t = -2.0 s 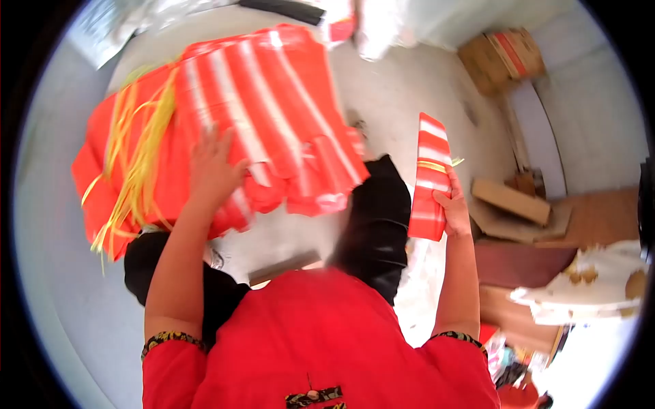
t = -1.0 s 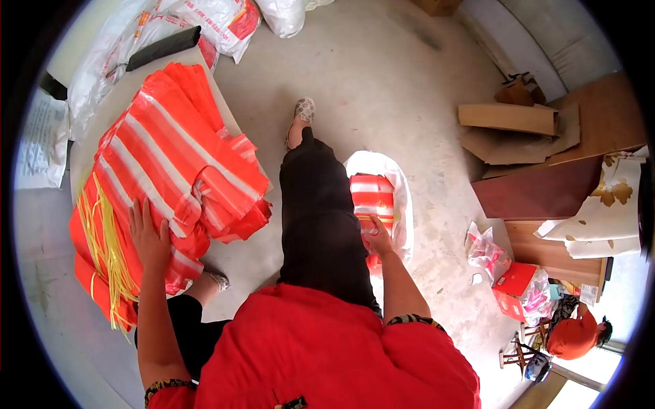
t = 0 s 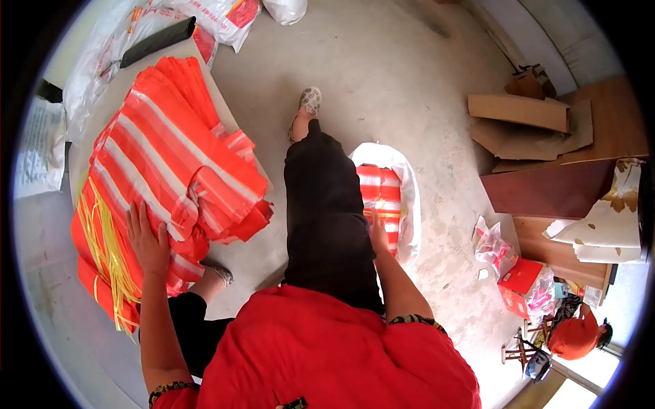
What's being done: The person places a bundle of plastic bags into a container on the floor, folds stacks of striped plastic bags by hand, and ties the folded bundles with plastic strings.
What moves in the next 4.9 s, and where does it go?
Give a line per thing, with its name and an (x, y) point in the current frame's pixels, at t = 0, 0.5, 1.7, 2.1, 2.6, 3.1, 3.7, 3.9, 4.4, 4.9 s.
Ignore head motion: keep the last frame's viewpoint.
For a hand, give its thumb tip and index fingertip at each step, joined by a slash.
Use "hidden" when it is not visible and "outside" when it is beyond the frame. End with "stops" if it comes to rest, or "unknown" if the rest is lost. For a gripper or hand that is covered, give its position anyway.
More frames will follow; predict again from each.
right hand: (365, 228)/(373, 209) (375, 231)/(380, 213) (369, 223)/(376, 213) (371, 230)/(376, 212) (363, 226)/(363, 217) (316, 148)/(316, 136) (188, 194)/(173, 190) (181, 201)/(165, 200) (157, 195)/(151, 195) (159, 200)/(155, 195)

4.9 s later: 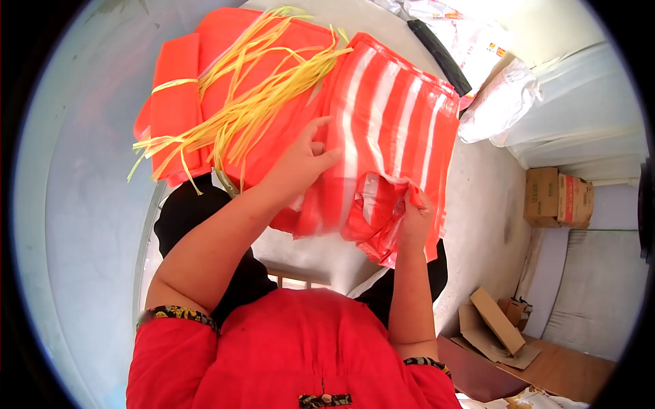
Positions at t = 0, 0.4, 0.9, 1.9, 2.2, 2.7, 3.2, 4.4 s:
batch of red-and-white striped plastic bags: (384, 141) (377, 144) (380, 143) (383, 133) (384, 131) stops
left hand: (339, 151)/(332, 124) (315, 177)/(325, 161) (315, 167)/(323, 163) (338, 152)/(329, 143) (367, 192)/(377, 187) (361, 200)/(386, 192) (376, 190)/(384, 185) (364, 197)/(384, 196)
right hand: (405, 190)/(401, 180) (364, 202)/(373, 178) (325, 205)/(318, 196) (391, 185)/(392, 179) (389, 190)/(399, 177) (385, 216)/(384, 207) (442, 200)/(443, 187) (412, 177)/(404, 169)

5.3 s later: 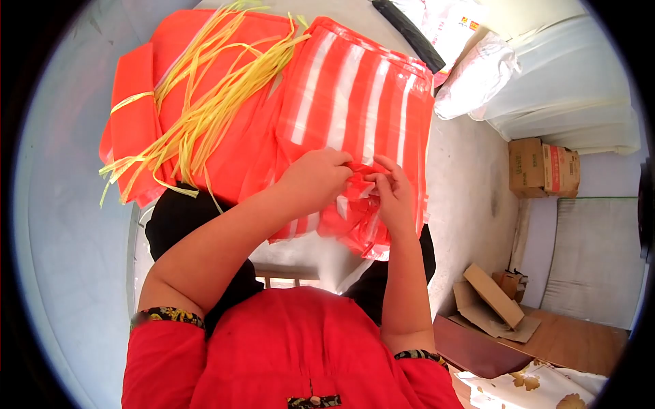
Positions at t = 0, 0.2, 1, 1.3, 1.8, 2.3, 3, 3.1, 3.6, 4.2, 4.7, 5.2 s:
batch of red-and-white striped plastic bags: (355, 115) (355, 114) (359, 108) (357, 120) (344, 131) (350, 135) (352, 163) (350, 163) (351, 161) (350, 157) (346, 146) (352, 145)
left hand: (340, 184)/(347, 176) (343, 174)/(345, 166) (326, 175)/(342, 158) (313, 168)/(317, 157) (290, 148)/(286, 139) (289, 172)/(295, 148) (286, 162)/(284, 159) (287, 152)/(280, 148) (301, 158)/(301, 136) (283, 177)/(303, 148) (326, 161)/(343, 124) (301, 144)/(314, 124)
right hand: (377, 179)/(373, 161) (370, 200)/(368, 186) (372, 184)/(366, 165) (376, 188)/(372, 179) (371, 161)/(376, 161) (390, 197)/(388, 178) (419, 189)/(416, 187) (415, 174)/(413, 176) (402, 170)/(415, 160) (408, 194)/(402, 169) (352, 168)/(356, 129) (407, 168)/(399, 150)

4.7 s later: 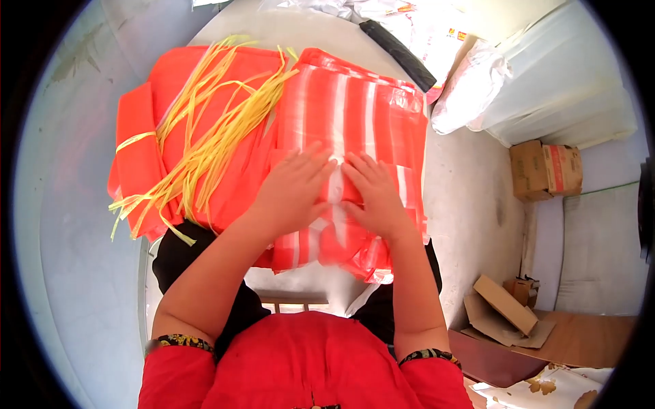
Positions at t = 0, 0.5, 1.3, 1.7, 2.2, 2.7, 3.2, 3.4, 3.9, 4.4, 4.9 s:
batch of red-and-white striped plastic bags: (339, 179) (346, 177) (327, 194) (327, 203) (330, 197) (333, 191) (336, 191) (330, 182) (325, 180) (329, 175) (323, 180)
left hand: (321, 195)/(334, 159) (297, 180)/(308, 160) (319, 211)/(324, 163) (310, 194)/(321, 159) (315, 208)/(334, 165) (308, 207)/(336, 185) (317, 219)/(337, 196) (325, 238)/(338, 204) (322, 246)/(343, 221) (327, 261)/(344, 229) (331, 270)/(343, 234)
right hand: (347, 199)/(348, 162) (402, 193)/(393, 176) (326, 227)/(323, 217) (347, 213)/(344, 200) (319, 213)/(313, 197) (338, 191)/(341, 190) (374, 191)/(388, 167) (354, 177)/(363, 148) (321, 164)/(327, 136) (321, 133)/(334, 109) (339, 160)/(359, 134)

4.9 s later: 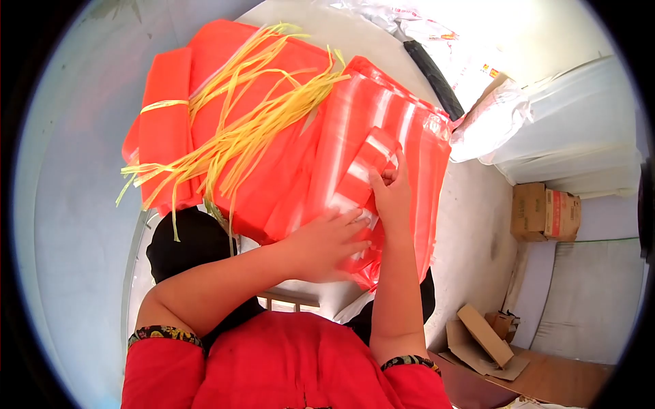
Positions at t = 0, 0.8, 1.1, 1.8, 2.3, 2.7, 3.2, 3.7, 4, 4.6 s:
batch of red-and-white striped plastic bags: (356, 189) (363, 190) (360, 196) (366, 206) (374, 215) (359, 212) (347, 203) (341, 201) (334, 206) (332, 209)
yellow plastic string: hidden hidden hidden hidden hidden (298, 125) (337, 153) (362, 219) (354, 212) (363, 189)
left hand: (350, 277)/(367, 244) (340, 233)/(345, 222) (227, 137)/(229, 128) (239, 140)/(235, 135) (239, 136)/(232, 131) (294, 147)/(301, 147) (349, 192)/(350, 188) (343, 192)/(340, 166) (334, 197)/(334, 158) (329, 201)/(328, 177)
right hand: (374, 173)/(395, 152) (358, 188)/(399, 159) (359, 189)/(397, 160) (377, 187)/(397, 169) (393, 189)/(386, 179) (379, 189)/(365, 172) (375, 186)/(367, 176) (363, 207)/(356, 204) (364, 215)/(361, 216) (379, 184)/(362, 170)

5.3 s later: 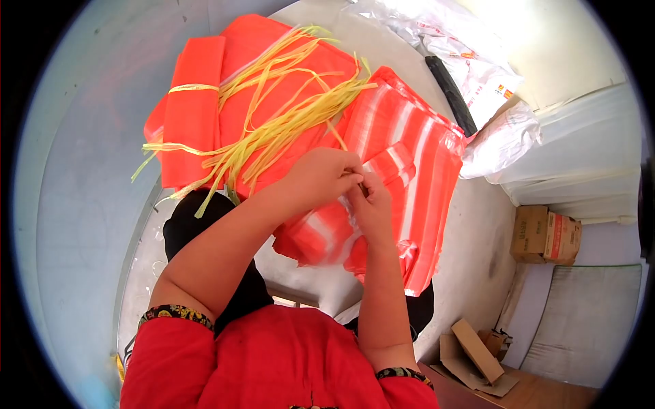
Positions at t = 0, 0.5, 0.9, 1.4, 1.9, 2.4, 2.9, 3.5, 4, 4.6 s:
left hand: (358, 180)/(354, 176) (352, 186)/(350, 183) (353, 179)/(349, 177) (352, 178)/(347, 177) (334, 169)/(328, 168) (344, 169)/(337, 166) (357, 175)/(363, 170) (353, 179)/(344, 179) (346, 185)/(343, 180) (347, 180)/(340, 177)
right hand: (351, 180)/(345, 171) (360, 180)/(354, 177) (362, 189)/(362, 173) (359, 192)/(358, 174) (370, 194)/(368, 190) (358, 177)/(355, 178) (359, 183)/(354, 179) (357, 187)/(356, 168) (357, 187)/(358, 168) (358, 185)/(360, 173)

